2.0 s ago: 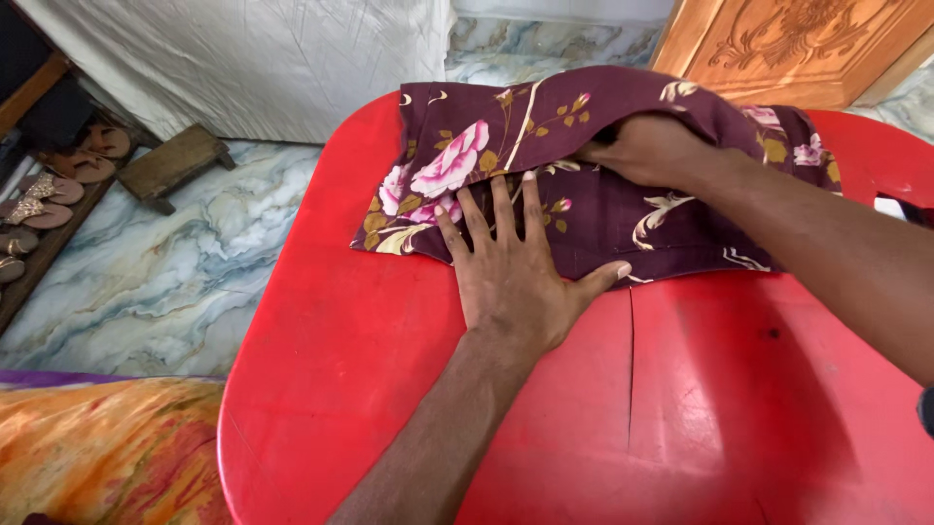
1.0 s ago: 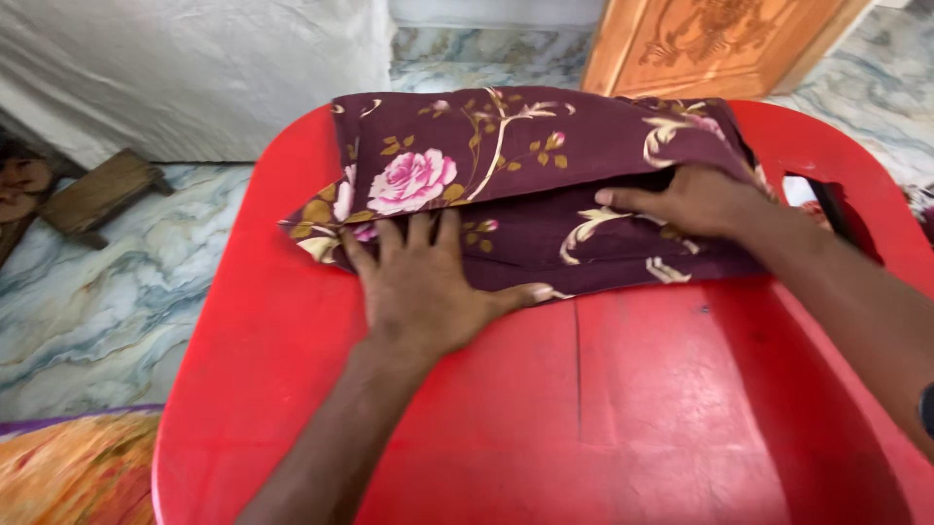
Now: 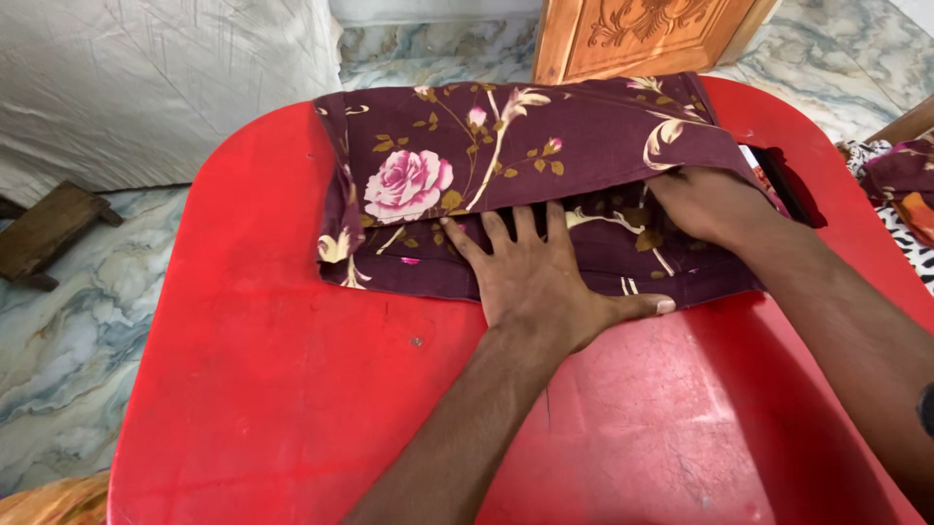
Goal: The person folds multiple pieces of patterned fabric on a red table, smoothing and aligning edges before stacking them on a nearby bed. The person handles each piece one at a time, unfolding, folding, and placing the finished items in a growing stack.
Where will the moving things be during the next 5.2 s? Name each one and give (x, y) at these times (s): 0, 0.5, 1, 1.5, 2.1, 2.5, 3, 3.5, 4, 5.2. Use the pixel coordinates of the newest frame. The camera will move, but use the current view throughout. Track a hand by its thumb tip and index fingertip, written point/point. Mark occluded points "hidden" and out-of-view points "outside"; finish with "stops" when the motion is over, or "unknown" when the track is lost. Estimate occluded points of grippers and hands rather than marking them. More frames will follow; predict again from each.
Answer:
maroon floral fabric: (533, 182) (564, 179) (551, 185) (492, 190) (479, 201) (477, 207) (488, 200) (503, 218) (488, 236) (490, 242)
left hand: (660, 312)/(541, 190) (554, 263)/(470, 200) (512, 251)/(450, 227) (380, 238)/(338, 225) (315, 257)/(307, 272) (262, 284)/(236, 265) (296, 304)/(287, 226) (292, 332)/(258, 292) (392, 290)/(345, 211) (464, 170)/(409, 107)
right hand: (652, 168)/(651, 155) (680, 153)/(687, 132) (662, 235)/(673, 224) (655, 232)/(657, 222) (648, 251)/(643, 230) (698, 233)/(704, 198) (725, 215)/(727, 200) (755, 269)/(762, 236) (614, 159)/(626, 113) (628, 105)/(654, 81)

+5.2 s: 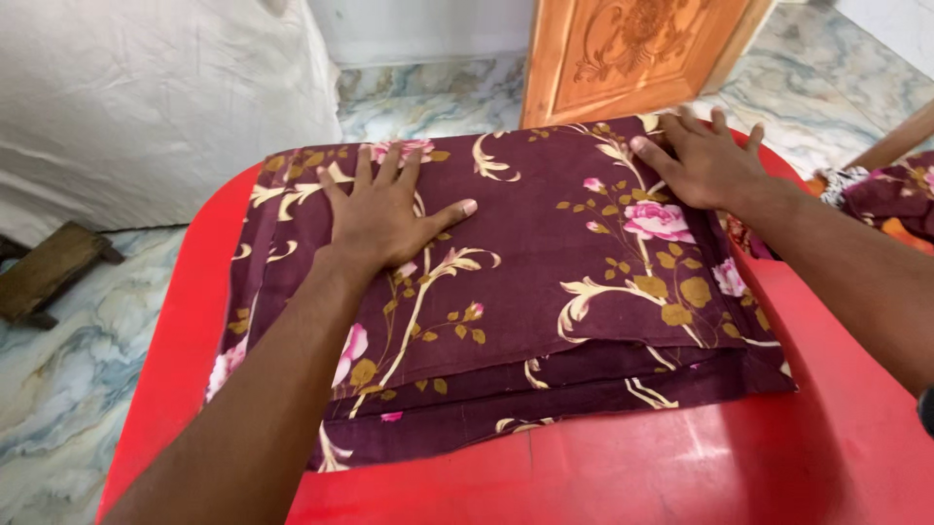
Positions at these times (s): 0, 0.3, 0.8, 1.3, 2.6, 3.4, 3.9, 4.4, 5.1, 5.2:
maroon floral fabric: (496, 277) (493, 284) (515, 270) (508, 267) (527, 274) (528, 226) (532, 230) (537, 238) (523, 249) (528, 253)
left hand: (471, 209)/(416, 144) (394, 302)/(357, 218) (368, 333)/(347, 254) (438, 425)/(437, 330) (257, 376)/(285, 352) (281, 250)/(266, 225) (267, 284)/(231, 262) (253, 305)/(240, 264) (409, 344)/(356, 248) (407, 354)/(353, 257)
right hand: (634, 142)/(659, 117) (594, 252)/(611, 184) (614, 284)/(619, 205) (666, 395)/(639, 294) (780, 295)/(754, 301) (802, 229)/(786, 220) (786, 239)/(790, 243) (798, 248)/(816, 247) (693, 297)/(715, 211) (695, 306)/(716, 216)

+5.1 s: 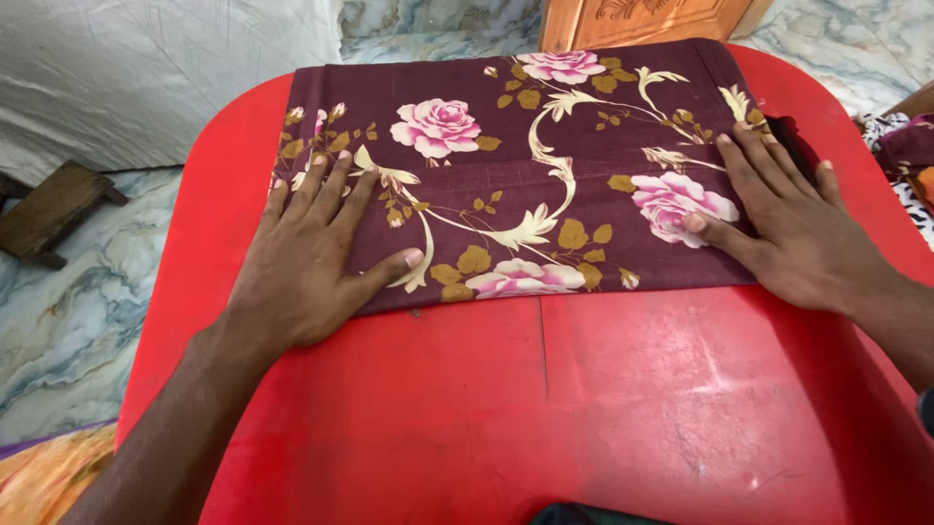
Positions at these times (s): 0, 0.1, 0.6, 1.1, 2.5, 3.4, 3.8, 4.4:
maroon floral fabric: (533, 175) (537, 178) (537, 178) (544, 202) (524, 207) (491, 194) (504, 216) (513, 174)
left hand: (417, 261)/(365, 168) (415, 271)/(362, 177) (502, 268)/(448, 171) (451, 304)/(392, 202) (476, 368)/(457, 251) (261, 317)/(361, 268) (236, 298)/(278, 284) (239, 165)/(263, 158)
right hand: (701, 229)/(731, 144) (703, 239)/(732, 149) (525, 270)/(527, 179) (681, 293)/(703, 199) (591, 356)/(575, 229) (678, 301)/(606, 238) (804, 281)/(745, 262) (786, 121)/(755, 134)

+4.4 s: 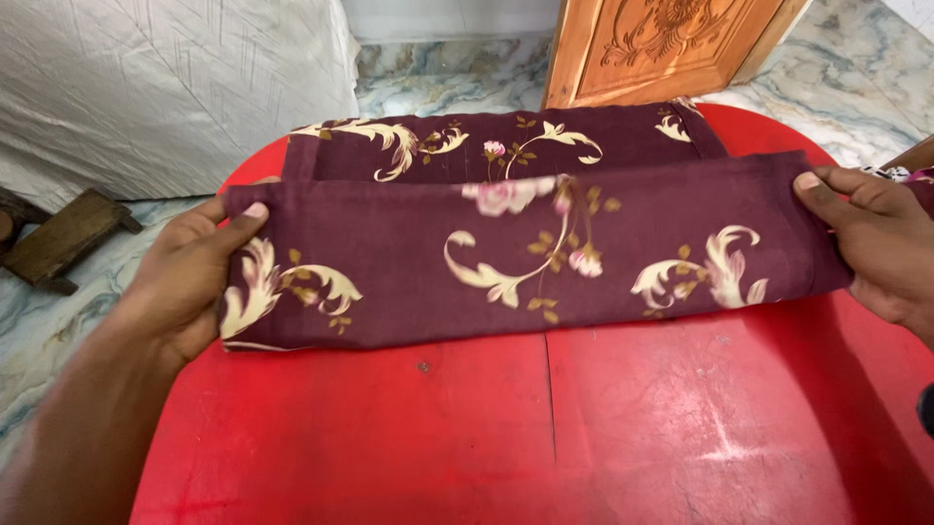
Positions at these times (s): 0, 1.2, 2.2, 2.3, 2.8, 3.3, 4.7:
maroon floral fabric: (525, 230) (491, 211) (526, 205) (517, 206) (531, 207) (534, 230) (505, 245)
left hand: (262, 221)/(285, 212) (749, 149)/(712, 144) (685, 227)/(679, 166) (683, 236)/(668, 169) (493, 281)/(462, 181) (417, 306)/(375, 207) (292, 377)/(246, 354)
right hand: (792, 184)/(762, 193) (800, 257)/(810, 237) (696, 219)/(692, 158) (687, 233)/(690, 169) (693, 284)/(714, 188) (547, 298)/(538, 212) (318, 247)/(322, 227)

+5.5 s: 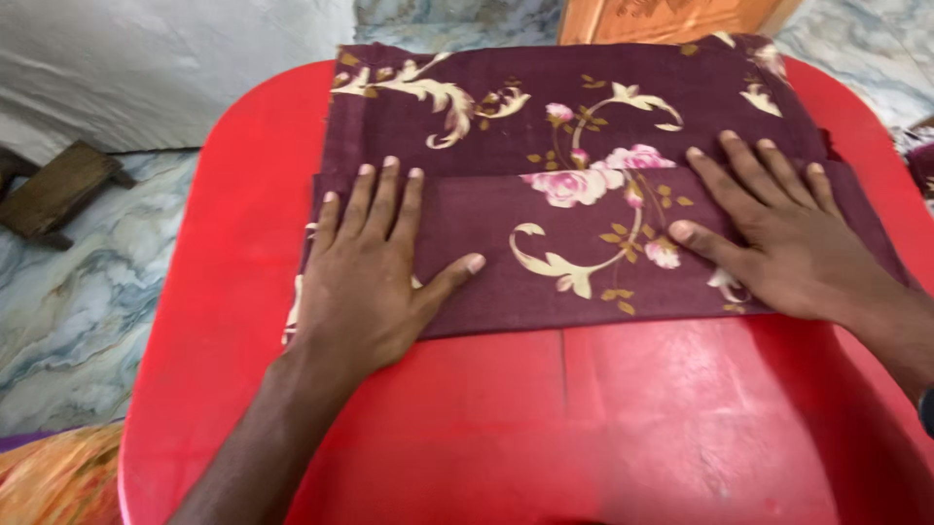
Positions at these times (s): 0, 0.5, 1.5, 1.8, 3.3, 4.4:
maroon floral fabric: (576, 187) (571, 200) (558, 226) (569, 178) (540, 159) (512, 162)
left hand: (474, 263)/(406, 179) (438, 276)/(374, 181) (273, 333)/(350, 304) (283, 129)/(334, 121) (462, 183)/(416, 113) (781, 199)/(745, 102)
right hand: (664, 238)/(680, 151) (684, 271)/(714, 172) (779, 327)/(722, 294) (744, 120)/(728, 136) (788, 151)/(805, 156) (818, 214)/(845, 188)

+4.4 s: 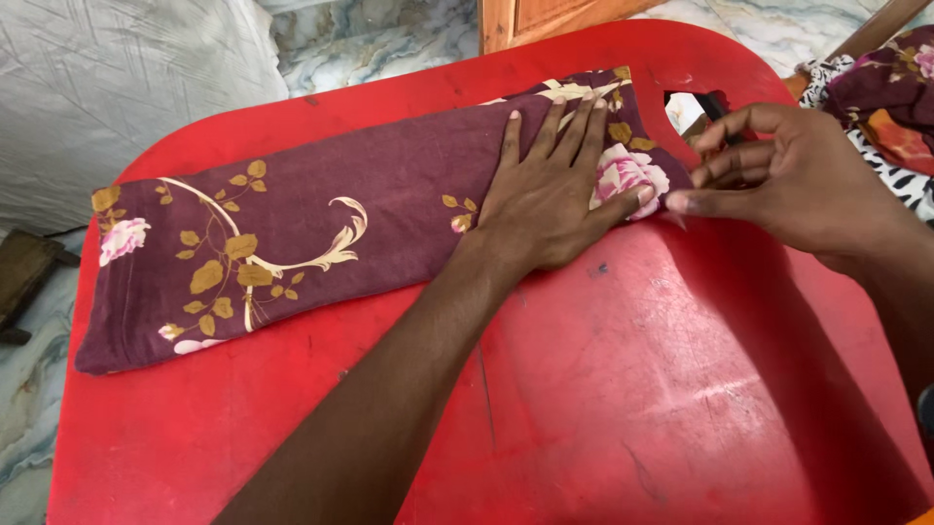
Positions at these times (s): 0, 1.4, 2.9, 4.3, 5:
maroon floral fabric: (387, 209) (385, 249) (389, 128) (445, 269) (419, 277)
left hand: (646, 193)/(595, 100) (259, 280)/(185, 209) (99, 179)/(110, 151) (206, 436)/(248, 390) (220, 465)/(269, 412)
right hand: (688, 196)/(706, 166) (523, 186)/(519, 119) (619, 38)/(629, 24) (714, 136)/(703, 136) (648, 185)/(645, 135)

